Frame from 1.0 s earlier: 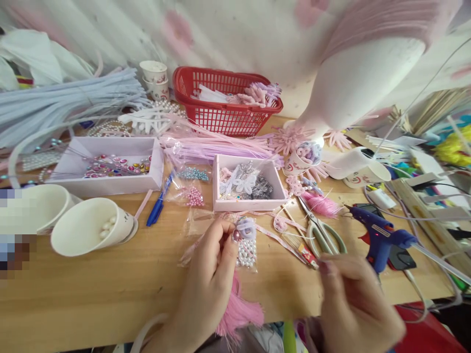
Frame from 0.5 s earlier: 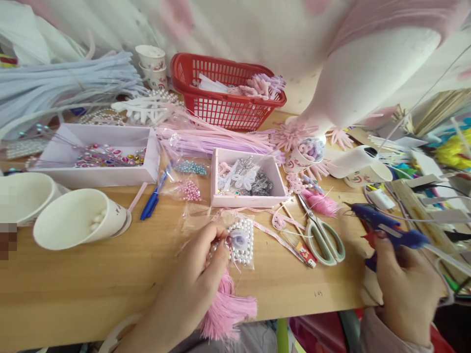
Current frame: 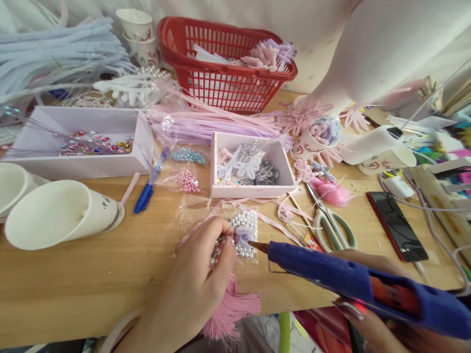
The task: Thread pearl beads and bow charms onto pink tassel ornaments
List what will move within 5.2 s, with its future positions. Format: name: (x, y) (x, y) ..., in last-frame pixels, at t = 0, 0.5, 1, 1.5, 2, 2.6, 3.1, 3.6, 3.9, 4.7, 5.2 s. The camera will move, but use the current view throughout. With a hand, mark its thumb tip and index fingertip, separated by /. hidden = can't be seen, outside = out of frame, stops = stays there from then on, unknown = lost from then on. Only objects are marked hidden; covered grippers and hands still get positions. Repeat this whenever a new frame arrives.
blue hot glue gun: (364, 284) (331, 263) (330, 264) (329, 263) (328, 263) (323, 262) (321, 260) (314, 254) (311, 251) (306, 248) (305, 247)
right hand: (324, 296)/(325, 262) (320, 286)/(314, 253) (320, 288)/(310, 248) (319, 283)/(306, 251) (319, 285)/(306, 254) (318, 282)/(304, 251) (318, 285)/(307, 251) (318, 280)/(306, 247) (315, 272)/(301, 245) (311, 266)/(297, 249) (309, 264)/(296, 250)

